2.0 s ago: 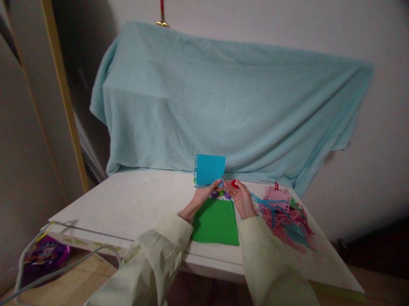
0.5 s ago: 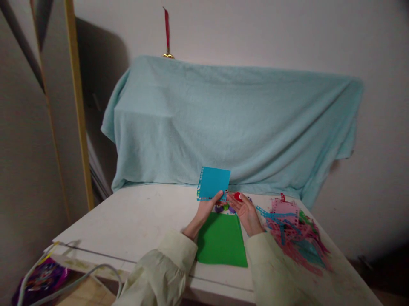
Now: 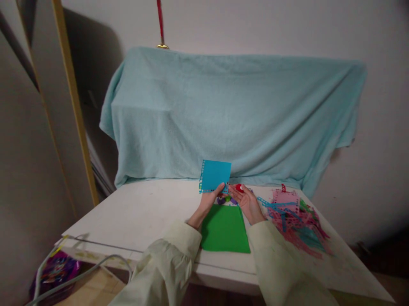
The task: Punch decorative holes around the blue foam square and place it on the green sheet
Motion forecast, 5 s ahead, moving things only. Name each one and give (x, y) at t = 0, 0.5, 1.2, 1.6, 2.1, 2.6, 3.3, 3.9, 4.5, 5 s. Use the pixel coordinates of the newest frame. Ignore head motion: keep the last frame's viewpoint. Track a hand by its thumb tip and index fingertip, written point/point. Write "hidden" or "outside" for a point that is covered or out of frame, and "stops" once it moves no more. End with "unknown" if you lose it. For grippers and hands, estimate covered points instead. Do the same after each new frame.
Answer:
blue foam square: (215, 175) (218, 178) (220, 177) (221, 177) (227, 177) (230, 180) (230, 182) (229, 181) (231, 182) (227, 180)
red craft hole punch: (240, 188) (246, 189) (239, 191) (232, 195) (230, 196) (230, 196) (232, 198) (232, 198) (232, 198) (229, 199)
left hand: (225, 185)/(224, 185) (228, 187)/(228, 190) (225, 189)/(223, 182) (221, 185)/(222, 191) (225, 187)/(223, 195) (225, 187)/(223, 194) (228, 191)/(228, 199) stops
right hand: (243, 187)/(239, 186) (250, 184)/(244, 186) (240, 189)/(238, 188) (234, 194)/(231, 193) (229, 199)/(228, 195) (229, 200)/(228, 193) (233, 193)/(229, 197) (233, 192)/(231, 197) (231, 194)/(228, 200) (230, 193)/(229, 199)

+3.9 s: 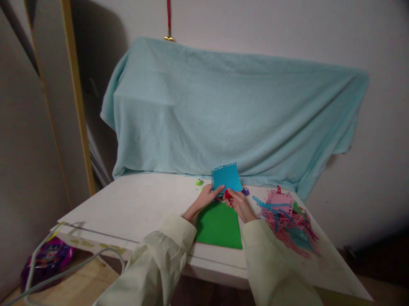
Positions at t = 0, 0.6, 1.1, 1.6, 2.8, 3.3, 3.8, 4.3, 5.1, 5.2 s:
left hand: (224, 187)/(224, 196) (224, 188)/(223, 197) (225, 187)/(225, 196) (233, 195)/(232, 195) (224, 185)/(221, 193) (222, 183)/(220, 191) (221, 183)/(221, 186) (223, 185)/(222, 191) stops
right hand: (229, 189)/(226, 194) (227, 191)/(224, 197) (226, 190)/(225, 196) (227, 189)/(224, 192) (224, 192)/(223, 195) (221, 196)/(219, 194) (227, 191)/(224, 190) (228, 190)/(223, 194) stops

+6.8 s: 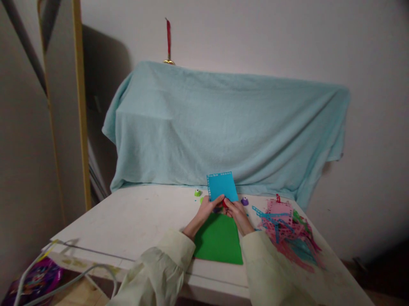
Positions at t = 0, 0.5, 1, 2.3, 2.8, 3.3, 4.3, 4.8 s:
blue foam square: (222, 186) (222, 186) (221, 186) (217, 188) (219, 213) (218, 215) (219, 213) (216, 200)
red craft hole punch: (225, 204) (224, 204) (225, 203) (226, 200) (228, 195) (229, 196) (238, 194) (239, 204)
left hand: (223, 197)/(223, 203) (223, 196)/(220, 205) (222, 195)/(220, 200) (222, 196)/(220, 192) (220, 203)/(222, 201) (221, 204)/(222, 203) (220, 204)/(222, 202) (216, 195)/(218, 196)
right hand: (226, 200)/(223, 206) (225, 201)/(221, 206) (224, 203)/(222, 205) (224, 206)/(226, 196) (228, 202)/(229, 192) (230, 203)/(229, 192) (235, 199)/(240, 192) (239, 198)/(238, 200)

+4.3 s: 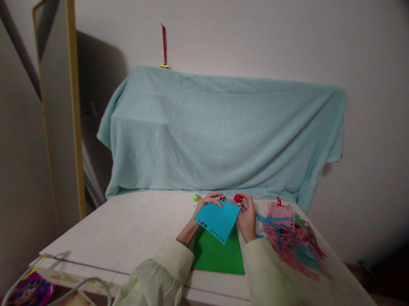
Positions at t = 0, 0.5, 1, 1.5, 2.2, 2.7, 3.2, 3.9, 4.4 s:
blue foam square: (218, 219) (215, 206) (219, 187) (223, 190) (222, 200) (218, 196) (217, 196) (226, 192) (218, 186)
red craft hole punch: (238, 199) (239, 209) (240, 208) (241, 208) (239, 208) (237, 209) (237, 210) (244, 207) (234, 210)
left hand: (219, 209)/(221, 208) (215, 200)/(217, 201) (222, 202)/(220, 205) (220, 208)/(222, 207) (222, 206)/(220, 209) (224, 207)/(224, 204) (223, 208)/(225, 206) (221, 210)/(223, 198) (219, 198)/(219, 204)
right hand: (234, 204)/(239, 196) (239, 203)/(238, 205) (230, 204)/(231, 205) (232, 204)/(235, 211) (230, 206)/(231, 210) (228, 206)/(229, 210) (228, 208)/(230, 213) (235, 203)/(237, 206) (236, 201)/(230, 204)

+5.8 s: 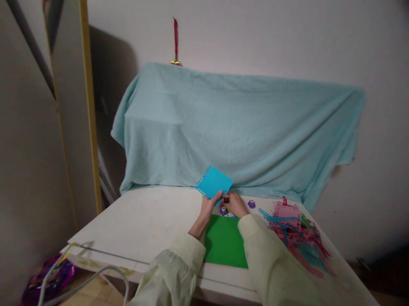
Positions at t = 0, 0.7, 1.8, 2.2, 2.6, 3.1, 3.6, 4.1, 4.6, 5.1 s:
blue foam square: (213, 183) (224, 184) (225, 187) (226, 186) (227, 187) stops
left hand: (221, 192)/(219, 188) (226, 194)/(225, 194) (228, 195)/(227, 196) (228, 197)/(226, 199) (228, 197)/(226, 201) (229, 200)/(227, 201) (228, 201)/(227, 202) (229, 202)/(229, 201) (230, 201)/(230, 202) (232, 202)/(232, 200)

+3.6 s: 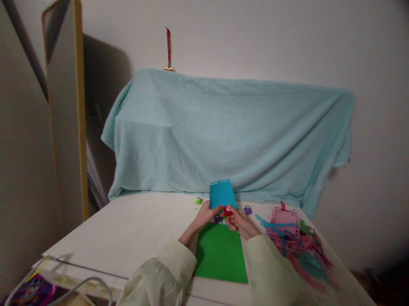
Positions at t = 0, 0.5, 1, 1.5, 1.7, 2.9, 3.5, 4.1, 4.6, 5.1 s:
right hand: (229, 205)/(223, 217) (230, 204)/(229, 221) (230, 203)/(231, 217) (230, 204)/(233, 214) stops

